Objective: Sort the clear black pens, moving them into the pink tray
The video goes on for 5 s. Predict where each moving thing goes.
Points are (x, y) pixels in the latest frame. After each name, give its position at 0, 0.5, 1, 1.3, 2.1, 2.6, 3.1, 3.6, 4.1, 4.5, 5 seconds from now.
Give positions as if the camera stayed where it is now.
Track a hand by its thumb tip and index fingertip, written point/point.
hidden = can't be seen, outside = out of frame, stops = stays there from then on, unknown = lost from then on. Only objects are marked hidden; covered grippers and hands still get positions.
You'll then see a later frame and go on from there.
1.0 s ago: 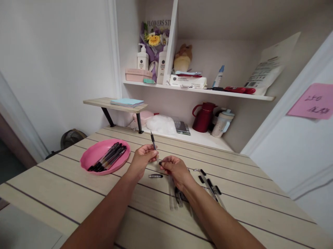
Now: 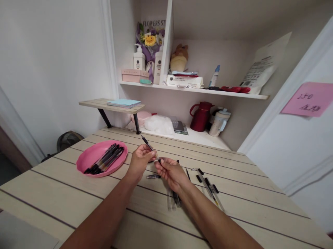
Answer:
clear pen with black grip: (149, 147) (148, 148) (149, 148) (149, 148) (150, 148) (149, 147) (151, 148) (153, 149) (165, 160) (172, 164) (173, 167)
small black pen end plug: (159, 160) (159, 161) (159, 159) (160, 160) (159, 160) (158, 159) (157, 161) (154, 165) (159, 177) hidden hidden
silver pen tip cone: (193, 169) (193, 169) (193, 169) (193, 169) (193, 169) (193, 169) (193, 169) (193, 169) (189, 161) (186, 154) (186, 157)
left hand: (156, 152)/(153, 150) (156, 152)/(152, 149) (154, 151)/(151, 148) (155, 151)/(151, 148) (154, 151)/(152, 146) (151, 149)/(152, 144) (153, 150)/(154, 145) (155, 152)/(158, 145) (166, 162)/(170, 156) (172, 170)/(176, 165) (173, 173)/(177, 168)
right hand: (160, 159)/(160, 159) (159, 160)/(159, 163) (158, 162)/(159, 162) (159, 162)/(158, 165) (160, 159)/(157, 165) (157, 161)/(158, 164) (158, 161)/(154, 167) (198, 160)/(197, 163) (195, 168)/(191, 169) (189, 155)/(187, 153) (187, 157)/(186, 154)

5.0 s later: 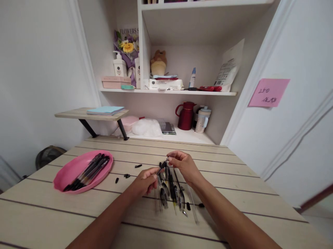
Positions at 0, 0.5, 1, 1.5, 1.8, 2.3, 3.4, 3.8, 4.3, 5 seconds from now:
clear pen with black grip: (159, 170) (159, 169) (160, 169) (160, 169) (160, 169) (160, 170) (160, 170) (160, 171) (155, 168) (137, 158)
silver pen tip cone: (168, 159) (167, 160) (167, 160) (168, 160) (168, 160) (169, 160) (169, 161) (169, 161) (162, 156) (136, 143)
left hand: (158, 176)/(163, 171) (159, 176)/(164, 170) (159, 177)/(164, 169) (159, 177)/(165, 170) (160, 178)/(164, 170) (160, 178)/(164, 169) (159, 179)/(165, 172) (160, 178)/(166, 173) (155, 173)/(160, 172) (139, 159)/(142, 155)
right hand: (169, 159)/(168, 156) (167, 161)/(166, 160) (168, 160)/(167, 159) (167, 162)/(167, 162) (168, 161)/(168, 162) (168, 162)/(168, 162) (167, 164)/(167, 164) (168, 164)/(168, 164) (180, 155)/(181, 157) (196, 175)/(195, 176)

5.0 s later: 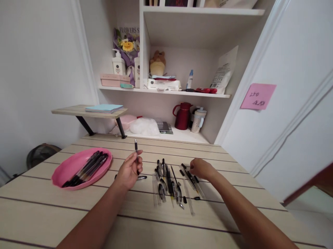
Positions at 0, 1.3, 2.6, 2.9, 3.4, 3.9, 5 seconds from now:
clear pen with black grip: (137, 155) (152, 163) (148, 159) (104, 151) hidden hidden hidden
silver pen tip cone: (136, 140) (159, 154) hidden hidden hidden hidden hidden
clear pen cap with black clip: hidden (168, 152) (155, 152) (112, 146) hidden hidden hidden
left hand: (139, 156)/(141, 152) (153, 166)/(155, 166) (147, 164)/(150, 160) (104, 157)/(108, 153) (119, 164)/(123, 162) (140, 180)/(144, 181) (144, 172)/(146, 173)
right hand: (192, 171)/(191, 172) (170, 147)/(168, 148) (162, 153)/(162, 150) (169, 149)/(166, 151) (167, 151)/(166, 154) (169, 152)/(168, 154) (180, 182)/(182, 185)

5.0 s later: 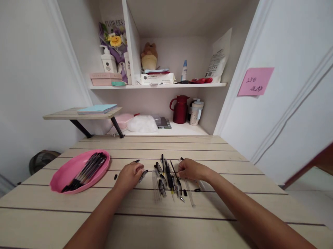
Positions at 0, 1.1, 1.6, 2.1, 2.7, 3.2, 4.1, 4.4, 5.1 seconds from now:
clear pen barrel: (156, 188) (154, 186) (152, 185) (152, 184) (147, 186) (159, 177) (162, 174) (161, 175) (161, 172)
black ink refill: (174, 170) (174, 170) (175, 167) (177, 160) (177, 160) (179, 154) (179, 155) (178, 157) (184, 155)
left hand: (143, 170)/(145, 171) (157, 184)/(156, 177) (153, 183)/(152, 173) (157, 185)/(152, 173) (147, 184)/(149, 173) (157, 184)/(160, 177) (155, 184)/(162, 178) (156, 182)/(163, 177) (158, 181)/(161, 176)
right hand: (179, 176)/(182, 179) (182, 168)/(183, 170) (178, 170)/(179, 170) (180, 165)/(179, 167) (176, 161)/(177, 162) (179, 154)/(179, 155) (179, 155)/(178, 156) (178, 157)/(176, 157) (182, 156)/(180, 156)

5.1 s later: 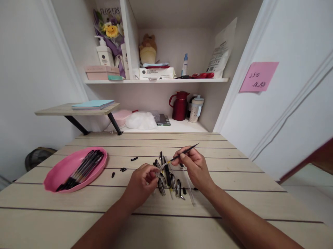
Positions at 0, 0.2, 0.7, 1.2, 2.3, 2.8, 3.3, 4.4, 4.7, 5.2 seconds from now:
clear pen barrel: (160, 170) (160, 170) (157, 171) (154, 169) (157, 170) (152, 167) (150, 167) (147, 169) (144, 169) (143, 165)
black ink refill: (184, 153) (183, 154) (159, 166) (156, 164) hidden hidden hidden hidden hidden hidden
black rubber pen grip: hidden hidden (181, 164) hidden (163, 162) (156, 161) (154, 160) (151, 161) (147, 160) (143, 156)
black rubber pen grip: hidden hidden hidden hidden (191, 146) (190, 134) (184, 147) hidden hidden hidden
left hand: (156, 179)/(160, 174) (157, 179)/(160, 175) (159, 176)/(159, 169) (157, 173)/(157, 167) (159, 174)/(160, 169) (154, 169)/(156, 161) (152, 165)/(154, 169) (148, 164)/(152, 168) (146, 163)/(152, 163) (146, 166)/(145, 159)
right hand: (182, 154)/(180, 154) (181, 155)/(179, 155) (180, 152)/(177, 152) (182, 162)/(183, 163) (164, 163)/(164, 160) (185, 138)/(185, 137) (187, 150)/(184, 150) (182, 158)/(182, 162) (180, 159)/(180, 163) (178, 164)/(178, 168)

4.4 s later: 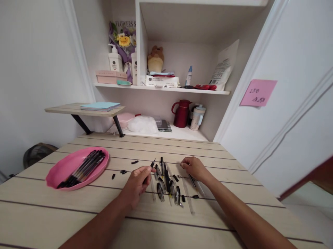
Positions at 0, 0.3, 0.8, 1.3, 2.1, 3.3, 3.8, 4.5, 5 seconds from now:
black rubber pen grip: (152, 165) (149, 163) (145, 159) (141, 157) (142, 160) (140, 165) (141, 165) stops
small black pen end plug: (183, 199) (183, 199) (183, 199) (183, 199) (183, 200) (165, 181) (165, 182) (166, 184) (165, 186)
left hand: (150, 168)/(154, 172) (148, 166)/(153, 167) (148, 169)/(148, 163) (145, 167)/(144, 162) (147, 168)/(146, 165) (150, 169)/(146, 167) (151, 169)/(146, 168) (152, 172)/(149, 168) (151, 172)/(150, 166)
right hand: (183, 165)/(182, 168) (180, 166)/(180, 169) (178, 170)/(179, 174) (181, 183)/(180, 185) (189, 202)/(185, 203) (166, 184)/(170, 182) (165, 184)/(169, 183) (165, 186)/(167, 189) (166, 186)/(167, 195)

